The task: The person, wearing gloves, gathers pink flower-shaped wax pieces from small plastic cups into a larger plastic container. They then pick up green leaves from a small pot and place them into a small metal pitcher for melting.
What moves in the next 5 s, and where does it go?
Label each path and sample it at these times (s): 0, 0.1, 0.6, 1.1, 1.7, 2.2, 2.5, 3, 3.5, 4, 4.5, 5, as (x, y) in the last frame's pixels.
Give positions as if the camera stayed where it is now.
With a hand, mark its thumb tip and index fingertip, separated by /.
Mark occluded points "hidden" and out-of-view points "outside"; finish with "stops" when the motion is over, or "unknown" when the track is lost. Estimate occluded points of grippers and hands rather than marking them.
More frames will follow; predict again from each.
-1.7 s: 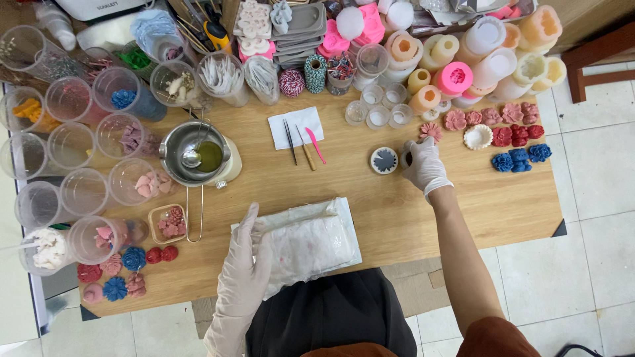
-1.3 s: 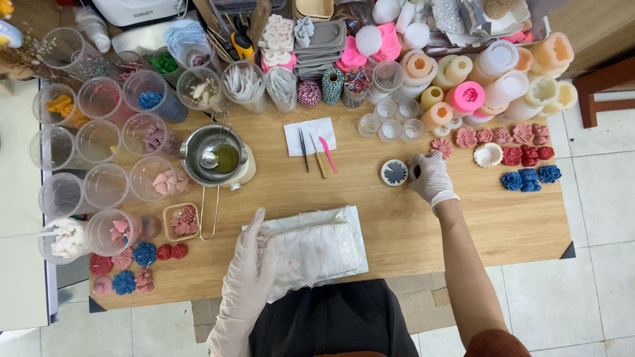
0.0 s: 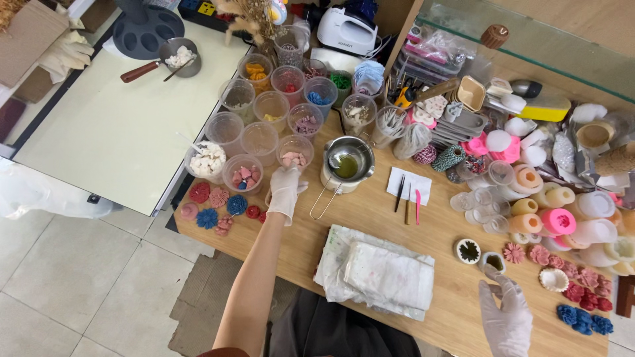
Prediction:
clear plastic cup of pale pink wax pieces: (294, 156) (294, 158) (347, 205) (385, 276) (364, 273) (348, 267) (317, 252) (270, 252) (218, 271) (234, 242) (283, 239) (285, 239)
pink wax strawberry: hidden hidden hidden hidden hidden hidden (354, 253) (329, 211) hidden hidden hidden hidden
left hand: (292, 162)/(296, 170) (293, 165)/(296, 169) (332, 235)/(334, 229) (354, 306)/(319, 226) (353, 277)/(349, 226) (338, 278)/(338, 232) (311, 264)/(302, 222) (281, 262)/(264, 234) (238, 276)/(213, 252) (252, 244)/(225, 216) (289, 249)/(272, 215) (276, 253)/(269, 219)
right hand: (480, 287)/(489, 273) (490, 285)/(499, 268) (400, 281)/(449, 222) (360, 300)/(392, 232) (368, 305)/(363, 282) (367, 278)/(364, 264) (377, 268)/(378, 252) (347, 211)/(340, 207) (240, 178)/(247, 174) (282, 165)/(282, 162) (275, 248)/(270, 226) (316, 232)/(319, 231)

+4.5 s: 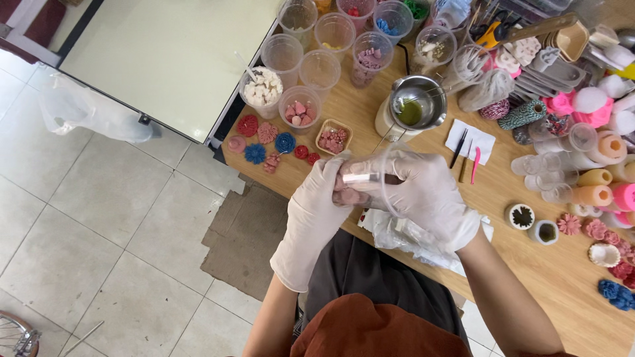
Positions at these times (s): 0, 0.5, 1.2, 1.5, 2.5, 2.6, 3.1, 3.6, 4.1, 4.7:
clear plastic cup of pale pink wax pieces: (367, 183) (368, 185) (290, 206) (267, 205) (361, 176) (360, 174) (334, 189) (259, 212) (294, 184) (348, 183)
pink wax strawberry: hidden (371, 174) (296, 108) hidden hidden hidden hidden hidden hidden hidden
pink wax strawberry: hidden hidden hidden hidden hidden hidden (407, 162) (296, 104) hidden hidden
left hand: (359, 195)/(347, 156) (342, 198)/(342, 160) (296, 207)/(269, 183) (291, 201)/(267, 179) (354, 217)/(338, 169) (352, 213)/(337, 165) (332, 211)/(319, 167) (278, 224)/(261, 199) (304, 188)/(278, 152) (336, 198)/(332, 152)
right hand: (358, 192)/(354, 167) (392, 180)/(393, 179) (298, 103)/(301, 101) (299, 103)/(300, 96) (369, 199)/(355, 171) (376, 199)/(364, 174) (424, 149)/(410, 142) (300, 96)/(300, 99) (334, 120)/(326, 103) (334, 198)/(328, 178)

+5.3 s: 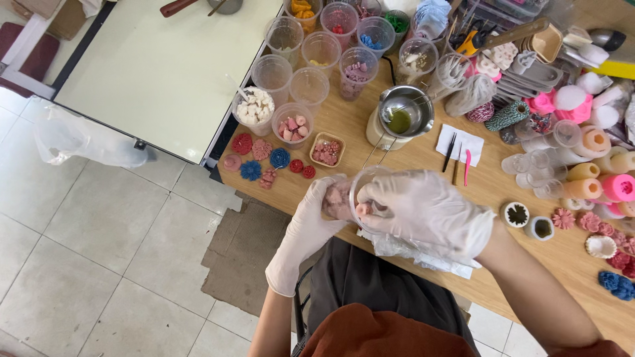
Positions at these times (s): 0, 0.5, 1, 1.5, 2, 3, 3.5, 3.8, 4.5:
clear plastic cup of pale pink wax pieces: (352, 198) (346, 193) (298, 204) (276, 211) (321, 200) (333, 203) (313, 203) (287, 209) (267, 213)
pink wax strawberry: (363, 209) (403, 158) (326, 125) hidden hidden hidden hidden hidden hidden
pink wax strawberry: hidden hidden hidden hidden hidden (393, 202) (375, 191) (343, 161) hidden
left hand: (349, 218)/(342, 176) (340, 215)/(327, 181) (299, 226)/(282, 197) (288, 221)/(261, 194) (318, 224)/(306, 176) (325, 225)/(314, 187) (312, 227)/(297, 189) (294, 229)/(278, 197) (281, 225)/(257, 193)
right hand: (374, 218)/(372, 201) (423, 155)/(389, 144) (330, 130)/(325, 118) (295, 117)/(291, 111) (332, 219)/(329, 206) (397, 215)/(389, 185) (376, 212)/(371, 177) (350, 172)/(341, 152) (287, 115)/(284, 103)

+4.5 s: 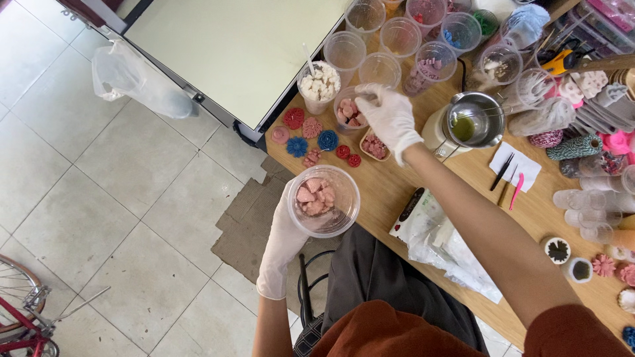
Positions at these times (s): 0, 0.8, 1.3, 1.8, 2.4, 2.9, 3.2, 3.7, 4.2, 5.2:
clear plastic cup of pale pink wax pieces: (321, 200) (402, 208) (411, 214) (408, 215) (420, 218) (452, 236) (457, 240) (452, 238) (449, 240) (463, 244)
pink wax strawberry: hidden hidden hidden hidden (480, 235) (527, 260) (511, 257) (524, 249) hidden hidden
left hand: (334, 215)/(315, 178) (383, 236)/(385, 183) (389, 243)/(394, 189) (387, 245)/(394, 192) (397, 242)/(405, 191) (437, 259)/(439, 211) (443, 261)/(446, 214) (441, 262)/(440, 217) (441, 258)/(457, 210) (431, 241)/(464, 205)
right hand: (358, 103)/(357, 90) (407, 218)/(397, 190) (416, 223)/(415, 203) (407, 231)/(407, 196) (477, 250)/(480, 224) (525, 279)/(529, 245) (519, 279)/(511, 241) (542, 263)/(514, 237) (477, 247)/(478, 232) (457, 242)/(458, 229)

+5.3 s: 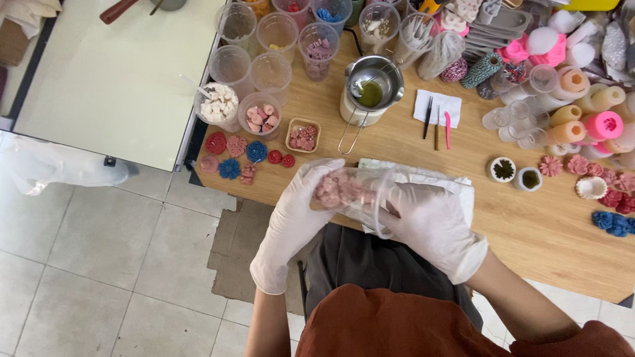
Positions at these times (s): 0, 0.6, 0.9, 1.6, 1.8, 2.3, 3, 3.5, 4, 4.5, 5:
clear plastic cup of pale pink wax pieces: (356, 196) (326, 195) (304, 197) (297, 188) (295, 186) (287, 181) (282, 195) (291, 174) (307, 172) (314, 173) (318, 178)
pink wax strawberry: (367, 197) (366, 168) (303, 163) (291, 180) (297, 181) (292, 154) (291, 152) (291, 150) (315, 174) (317, 178) (328, 173)
left hand: (339, 209)/(340, 163) (321, 216)/(305, 176) (303, 220)/(284, 184) (297, 211)/(276, 175) (297, 210)/(277, 175) (290, 206)/(271, 176) (286, 222)/(269, 194) (295, 202)/(278, 174) (311, 201)/(295, 172) (317, 201)/(302, 173) (320, 206)/(303, 176)
right hand: (373, 209)/(381, 189) (388, 172)/(357, 164) (303, 168)/(292, 164) (290, 198)/(285, 178) (292, 196)/(287, 181) (289, 173)/(284, 160) (257, 105)/(253, 90) (294, 149)/(274, 147) (315, 183)/(303, 167) (317, 177)/(306, 170) (325, 182)/(320, 171)

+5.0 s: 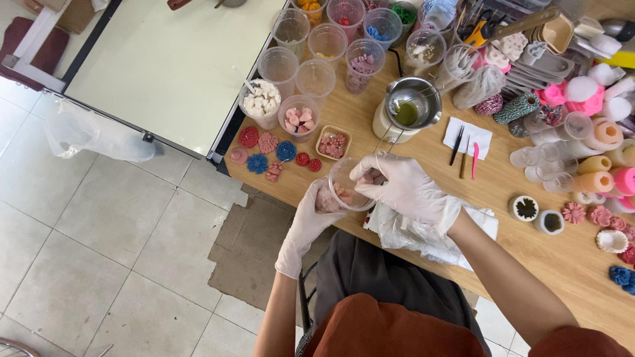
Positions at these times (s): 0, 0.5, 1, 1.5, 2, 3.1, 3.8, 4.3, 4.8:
clear plastic cup of pale pink wax pieces: (346, 186) (356, 216) (338, 217) (343, 185) (344, 132) (346, 89) (355, 98) stops
left hand: (345, 214)/(333, 182) (357, 238)/(347, 211) (342, 239)/(329, 209) (348, 213)/(333, 183) (343, 161)/(318, 127) (325, 217)/(314, 202) (351, 190)/(351, 180) (413, 194)/(412, 191) (353, 109)/(344, 98)
right hand: (360, 190)/(356, 178) (361, 178)/(352, 165) (292, 120)/(285, 111) (355, 219)/(326, 151) (352, 162)/(333, 83) (332, 106)/(364, 71) (490, 223)/(491, 217) (550, 210)/(560, 198) (543, 235)/(544, 225)

